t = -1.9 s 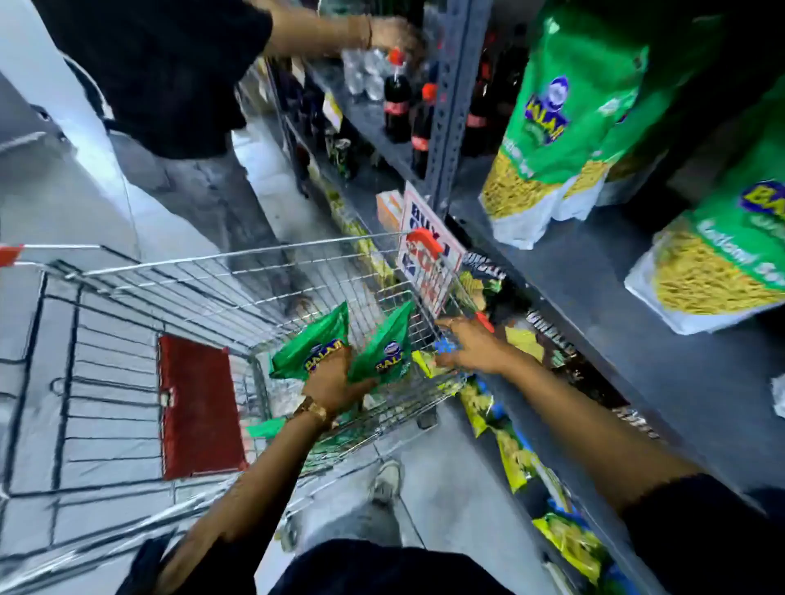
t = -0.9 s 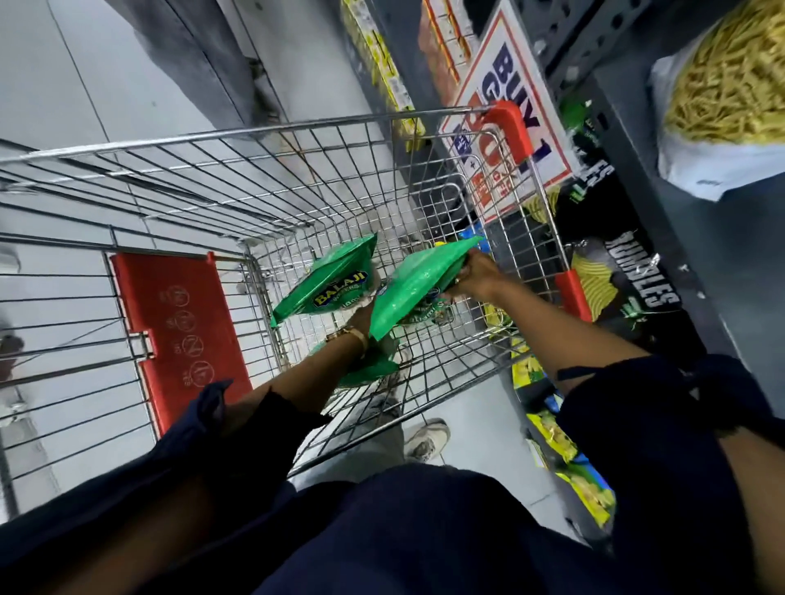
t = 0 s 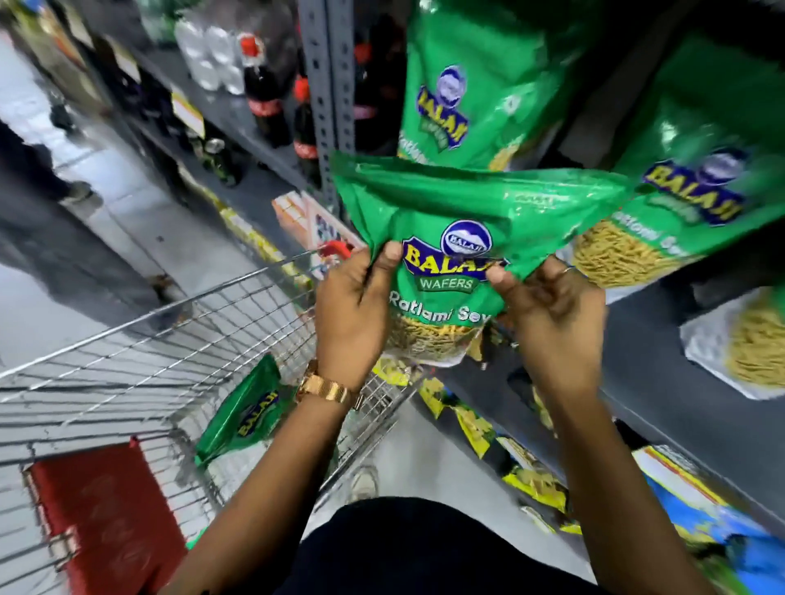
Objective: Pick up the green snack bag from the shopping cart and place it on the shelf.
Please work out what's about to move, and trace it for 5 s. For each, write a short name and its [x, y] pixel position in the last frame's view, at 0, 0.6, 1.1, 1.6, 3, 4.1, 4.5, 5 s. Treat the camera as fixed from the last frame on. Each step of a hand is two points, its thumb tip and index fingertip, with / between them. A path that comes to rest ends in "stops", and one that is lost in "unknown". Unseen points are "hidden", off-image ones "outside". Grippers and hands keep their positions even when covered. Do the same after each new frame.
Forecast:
green Balaji snack bag: [451, 258] [657, 244] [666, 242] stops
green Balaji snack bag: [280, 483] [280, 483] [280, 483] [280, 483] [410, 352] outside outside outside
left hand: [395, 248]/[378, 299] [608, 210]/[579, 257] [513, 279]/[509, 261] [193, 540]/[209, 517] [381, 371]/[365, 368] outside [739, 399]/[749, 351] [350, 401]/[352, 393]
right hand: [491, 266]/[507, 294] [685, 244]/[687, 282] [590, 320]/[610, 307] [329, 450]/[321, 415] [468, 340]/[466, 368] outside outside [404, 405]/[402, 383]

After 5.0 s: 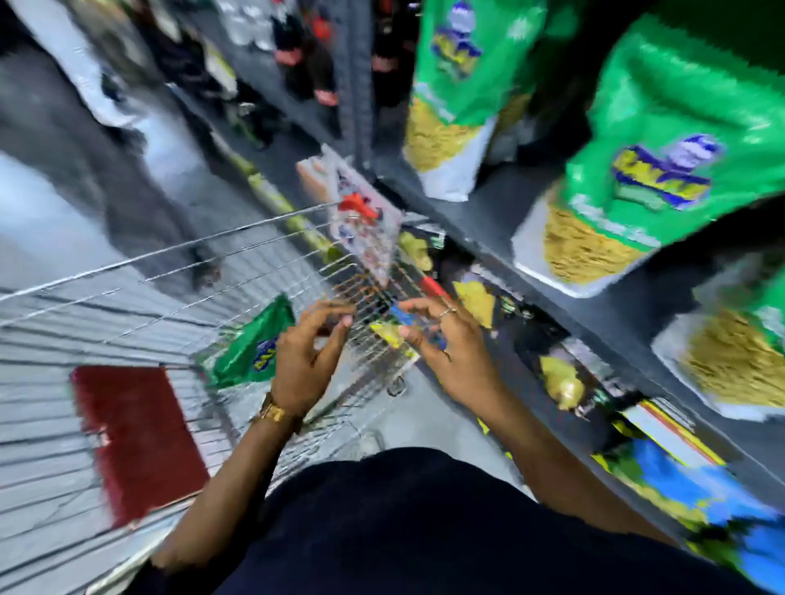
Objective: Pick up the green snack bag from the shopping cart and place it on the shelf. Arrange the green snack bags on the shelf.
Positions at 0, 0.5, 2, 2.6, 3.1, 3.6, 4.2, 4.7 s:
green Balaji snack bag: [255, 347] [255, 347] [613, 285] outside outside outside stops
left hand: [350, 320]/[354, 317] [272, 398]/[241, 390] [558, 288]/[557, 277] outside outside outside outside outside
right hand: [401, 326]/[401, 309] [309, 360]/[309, 323] [637, 323]/[640, 376] outside outside outside outside outside

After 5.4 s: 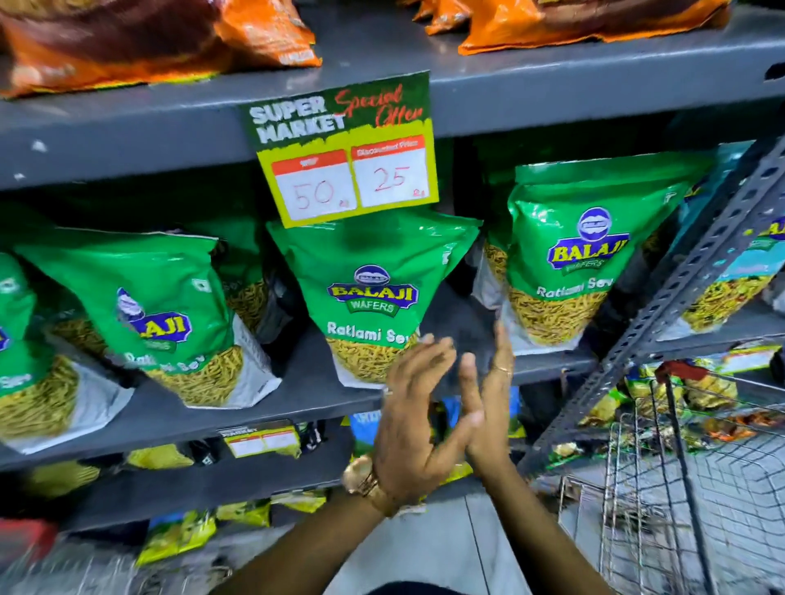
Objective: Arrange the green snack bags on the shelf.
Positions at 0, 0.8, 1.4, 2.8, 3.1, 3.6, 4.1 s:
green Balaji snack bag: [34, 374] [34, 374] [34, 374] [34, 374] outside outside outside
green Balaji snack bag: [373, 294] [394, 289] [369, 293] hidden hidden hidden hidden
left hand: [474, 399]/[450, 341] [387, 334]/[359, 309] [148, 397]/[108, 372] outside outside outside outside
right hand: [465, 356]/[491, 320] [406, 298]/[398, 297] [215, 422]/[274, 350] outside/[87, 339] outside/[69, 351] outside/[71, 376] outside

